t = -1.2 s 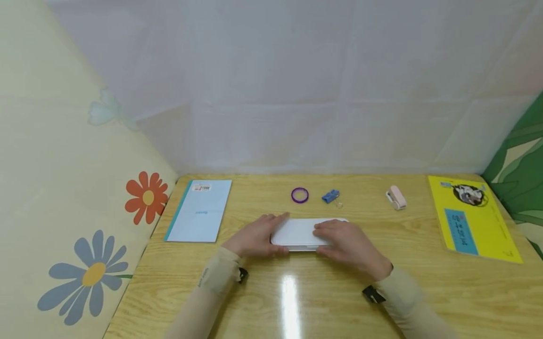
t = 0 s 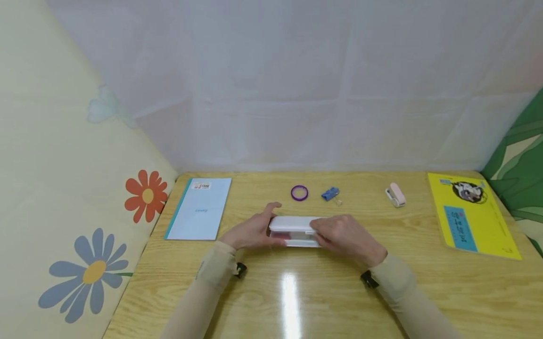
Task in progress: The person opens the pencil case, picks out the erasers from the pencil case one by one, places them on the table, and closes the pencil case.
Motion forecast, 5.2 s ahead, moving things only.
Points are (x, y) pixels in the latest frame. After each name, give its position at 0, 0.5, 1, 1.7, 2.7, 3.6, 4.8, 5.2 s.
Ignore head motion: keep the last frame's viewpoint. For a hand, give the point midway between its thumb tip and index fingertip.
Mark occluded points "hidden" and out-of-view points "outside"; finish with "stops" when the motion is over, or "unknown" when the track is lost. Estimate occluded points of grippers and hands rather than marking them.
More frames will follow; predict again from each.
pale green eraser: hidden hidden (320, 230) (320, 230) (320, 230) (320, 230) (326, 224) (359, 211)
right hand: (295, 230) (297, 217) (294, 205) (296, 191) (297, 189) (307, 228) (313, 226) (344, 212)

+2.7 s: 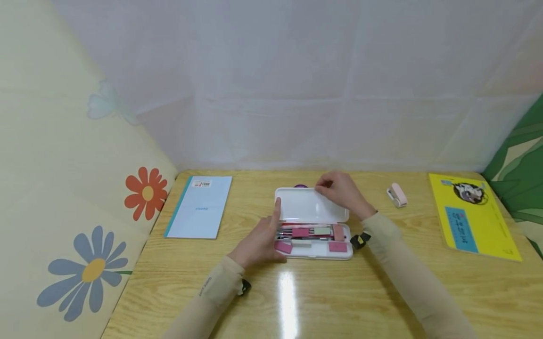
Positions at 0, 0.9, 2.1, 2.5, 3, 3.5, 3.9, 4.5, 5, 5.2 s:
pale green eraser: (322, 231) (322, 231) (328, 224) (361, 211) (375, 212) (374, 216) stops
right hand: (298, 188) (309, 227) (315, 225) (346, 212) (360, 211) (358, 215) (358, 215) (339, 217) (294, 232) (289, 233)

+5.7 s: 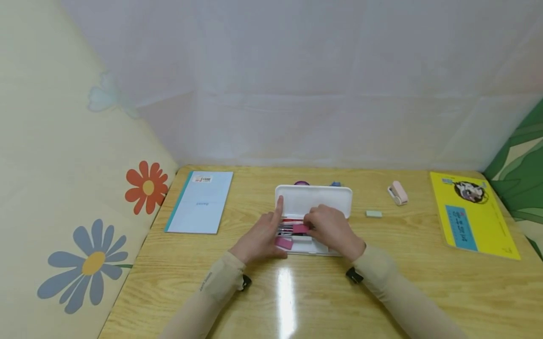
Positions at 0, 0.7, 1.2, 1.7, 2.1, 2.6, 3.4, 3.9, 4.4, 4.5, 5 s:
dark pink eraser: (301, 228) (312, 226) (351, 216) (391, 210) (401, 214) stops
right hand: (289, 230) (299, 226) (337, 218) (376, 212) (386, 213) (386, 215) (375, 213) (339, 221) (322, 231) stops

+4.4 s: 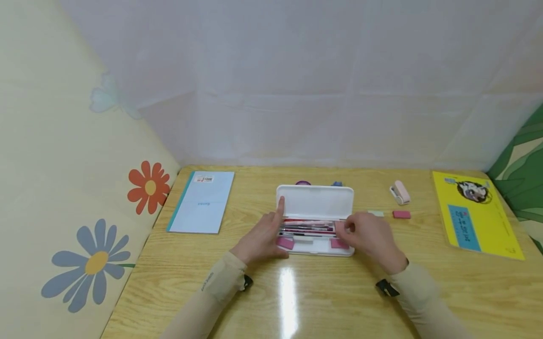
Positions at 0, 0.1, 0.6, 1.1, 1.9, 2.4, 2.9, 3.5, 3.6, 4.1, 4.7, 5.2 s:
light salmon-pink eraser: (340, 229) (340, 229) (339, 229) (339, 229) (339, 226) (345, 221) (359, 224) (380, 229) stops
right hand: (323, 231) (324, 231) (325, 231) (326, 230) (326, 227) (329, 221) (339, 225) (359, 228) (359, 229) (357, 229) (337, 225) (298, 236)

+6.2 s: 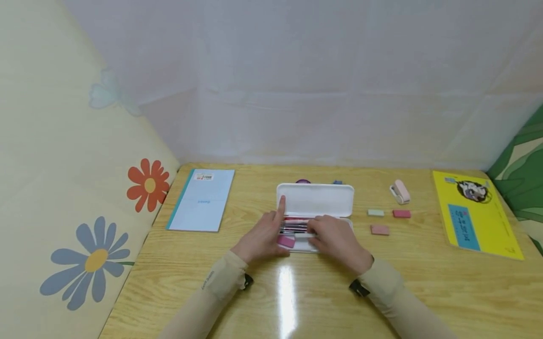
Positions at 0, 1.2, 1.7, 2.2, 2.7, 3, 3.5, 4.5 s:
white eraser: (305, 236) (407, 221) (411, 230) stops
right hand: (292, 236) (392, 220) (396, 227) (394, 225) (394, 226) (393, 224) (337, 223) (272, 241)

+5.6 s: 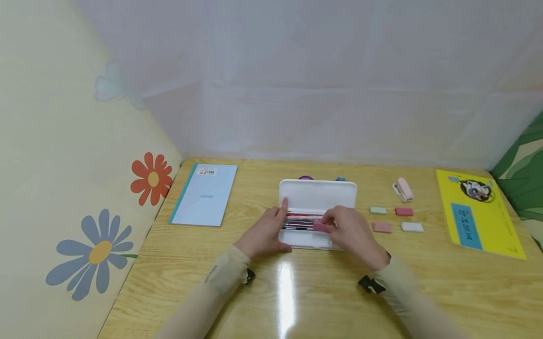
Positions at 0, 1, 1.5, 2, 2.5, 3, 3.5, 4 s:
magenta eraser: (322, 227) (388, 242) (386, 241) (388, 242) stops
right hand: (307, 227) (371, 240) (367, 236) (340, 230) (330, 233) stops

